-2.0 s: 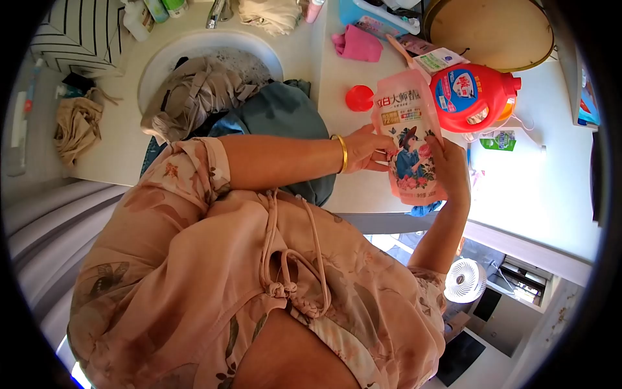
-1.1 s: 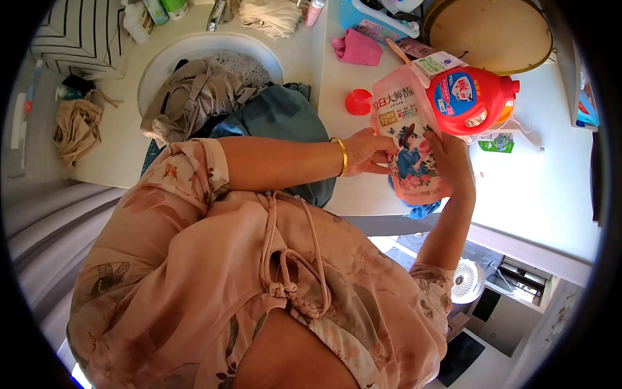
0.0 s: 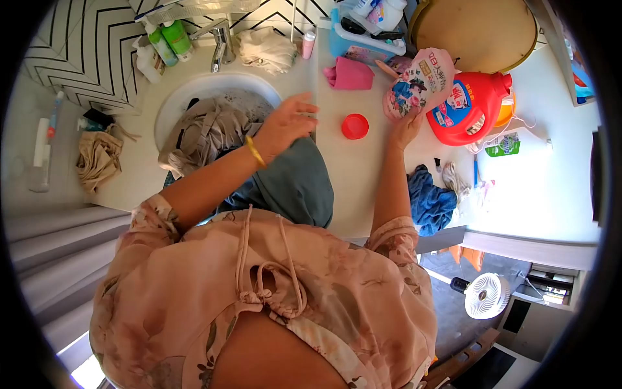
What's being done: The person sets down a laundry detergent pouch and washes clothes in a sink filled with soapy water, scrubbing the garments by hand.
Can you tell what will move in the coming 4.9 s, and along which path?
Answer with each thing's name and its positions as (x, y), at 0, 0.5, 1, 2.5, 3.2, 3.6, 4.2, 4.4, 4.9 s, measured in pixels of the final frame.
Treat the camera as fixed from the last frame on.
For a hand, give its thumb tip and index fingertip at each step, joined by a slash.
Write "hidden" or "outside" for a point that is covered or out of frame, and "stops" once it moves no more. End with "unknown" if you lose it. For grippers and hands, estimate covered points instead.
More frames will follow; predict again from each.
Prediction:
gray-beige garment: (204, 133) (204, 133) (180, 144) (155, 128) (157, 134) (162, 120) (178, 121) (170, 122) (152, 119)
left hand: (310, 124)/(310, 96) (199, 145)/(195, 131) (157, 157)/(153, 158) (159, 136)/(168, 126) (155, 128)/(166, 122) (154, 121)/(162, 111) (186, 119)/(183, 108) (181, 118)/(179, 106) (142, 99)/(156, 96)
right hand: (416, 108)/(416, 104) (384, 127)/(391, 122) (354, 124)/(357, 124) (166, 151)/(165, 143) (159, 103)/(171, 107) (145, 122)/(156, 124) (152, 102)/(163, 106) (150, 109)/(161, 113) (160, 73)/(169, 88)

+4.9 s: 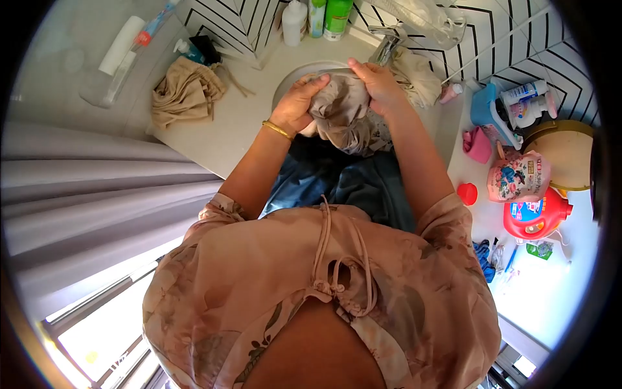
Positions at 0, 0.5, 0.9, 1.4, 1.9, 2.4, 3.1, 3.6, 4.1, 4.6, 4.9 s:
gray-beige garment: (344, 111) (349, 115) (342, 129) (335, 123) (337, 129) (344, 135) (357, 128) (342, 131) (338, 131) (337, 127) (321, 118)
left hand: (321, 71)/(334, 77) (335, 95)/(325, 86) (328, 74)/(345, 85) (314, 104)/(313, 95) (329, 90)/(342, 89) (337, 85)/(350, 89) (319, 79)/(337, 83) (332, 108)/(343, 108) (319, 98)/(337, 107) (320, 96)/(343, 99) (290, 85)/(314, 86)
right hand: (353, 57)/(349, 77) (305, 86)/(316, 95) (324, 65)/(336, 79) (357, 120)/(359, 114) (337, 78)/(339, 83) (339, 76)/(343, 80) (323, 90)/(327, 101) (425, 103)/(426, 111) (467, 183)/(463, 199) (386, 106)/(365, 114) (363, 106)/(352, 107)

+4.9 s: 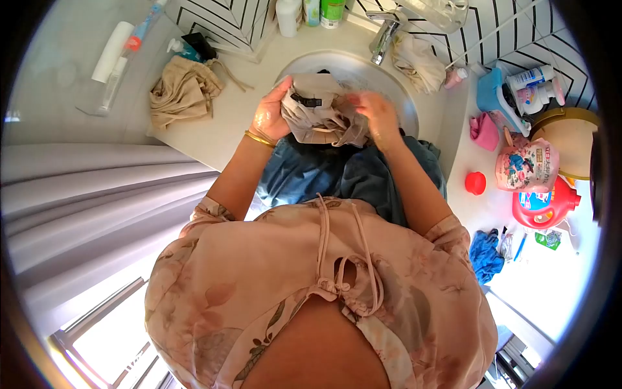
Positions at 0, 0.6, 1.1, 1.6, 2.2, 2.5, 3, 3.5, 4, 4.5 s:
gray-beige garment: (321, 110) (316, 108) (327, 109) (338, 120) (339, 130) (342, 120) (335, 129) (329, 101) (336, 128) (348, 117)
left hand: (286, 77)/(312, 77) (269, 80)/(290, 75) (318, 79)/(328, 78) (319, 72)/(331, 70) (323, 73)/(338, 74) (325, 73)/(340, 73) (315, 66)/(336, 70) (307, 83)/(316, 77) (321, 77)/(332, 77) (324, 68)/(341, 73)
right hand: (365, 95)/(354, 97) (353, 100)/(344, 95) (311, 70)/(320, 72) (315, 68)/(324, 70) (326, 62)/(334, 76) (323, 60)/(331, 65) (323, 67)/(334, 71) (350, 48)/(345, 55) (320, 63)/(327, 75) (340, 53)/(344, 61)

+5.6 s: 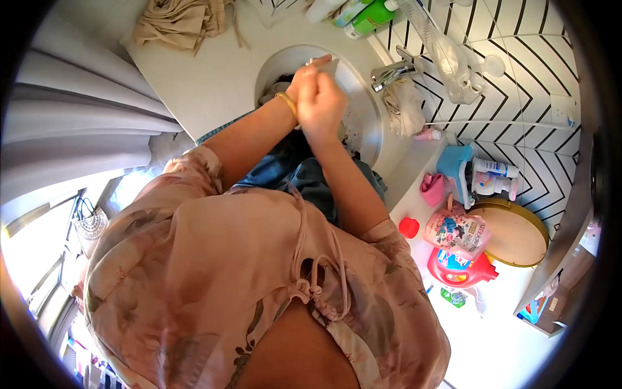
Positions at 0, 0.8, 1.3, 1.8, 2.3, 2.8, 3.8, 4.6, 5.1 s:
gray-beige garment: (287, 89) (307, 123) (333, 124) (342, 110) (319, 109) (343, 116) (340, 127) (330, 132) (348, 102)
left hand: (329, 67)/(342, 71) (327, 73)/(333, 76) (342, 69)/(350, 76) (353, 93)/(348, 80) (325, 50)/(336, 61) (355, 64)/(362, 76) (348, 70)/(356, 77) (337, 75)/(345, 82) (361, 60)/(362, 71)
right hand: (337, 61)/(338, 72) (343, 77)/(347, 71) (356, 67)/(351, 76) (402, 58)/(381, 72) (343, 76)/(347, 81) (373, 61)/(363, 72) (368, 63)/(368, 65) (349, 70)/(356, 79) (401, 73)/(392, 73)

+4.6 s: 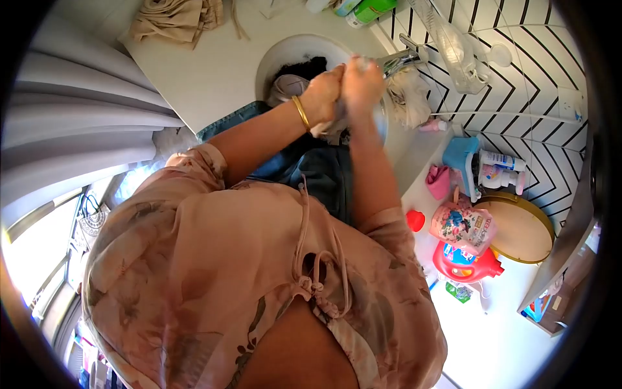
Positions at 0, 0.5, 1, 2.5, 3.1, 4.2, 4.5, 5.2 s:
gray-beige garment: (332, 123) (351, 91) (327, 88) (339, 75) (317, 80) (344, 77) (361, 71) (329, 73)
left hand: (339, 64)/(348, 71) (363, 48)/(365, 59) (347, 72)/(345, 68) (341, 53)/(355, 59) (328, 87)/(339, 91) (344, 29)/(360, 29) (359, 47)/(382, 37) (339, 72)/(346, 77)
right hand: (351, 58)/(358, 67) (405, 61)/(396, 61) (379, 62)/(381, 66) (369, 100)/(363, 91) (343, 76)/(349, 79) (367, 104)/(357, 91) (380, 88)/(355, 71) (352, 78)/(358, 78)

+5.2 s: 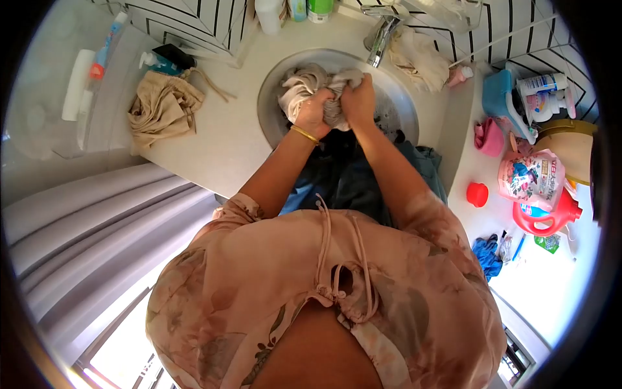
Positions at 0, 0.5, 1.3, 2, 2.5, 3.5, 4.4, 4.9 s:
gray-beige garment: (318, 93) (333, 94) (325, 94) (334, 101) (333, 111) (346, 93) (336, 105) (319, 100)
left hand: (325, 87)/(336, 87) (329, 82)/(341, 78) (335, 94)/(345, 90) (347, 93)/(358, 93) (319, 93)/(336, 91) (313, 65)/(333, 61) (315, 85)/(333, 80) (319, 88)/(340, 88)
right hand: (341, 85)/(350, 80) (362, 86)/(347, 86) (351, 95)/(344, 95) (353, 93)/(358, 88) (354, 98)/(350, 99) (386, 86)/(374, 85) (365, 112)/(373, 86) (316, 106)/(328, 100)

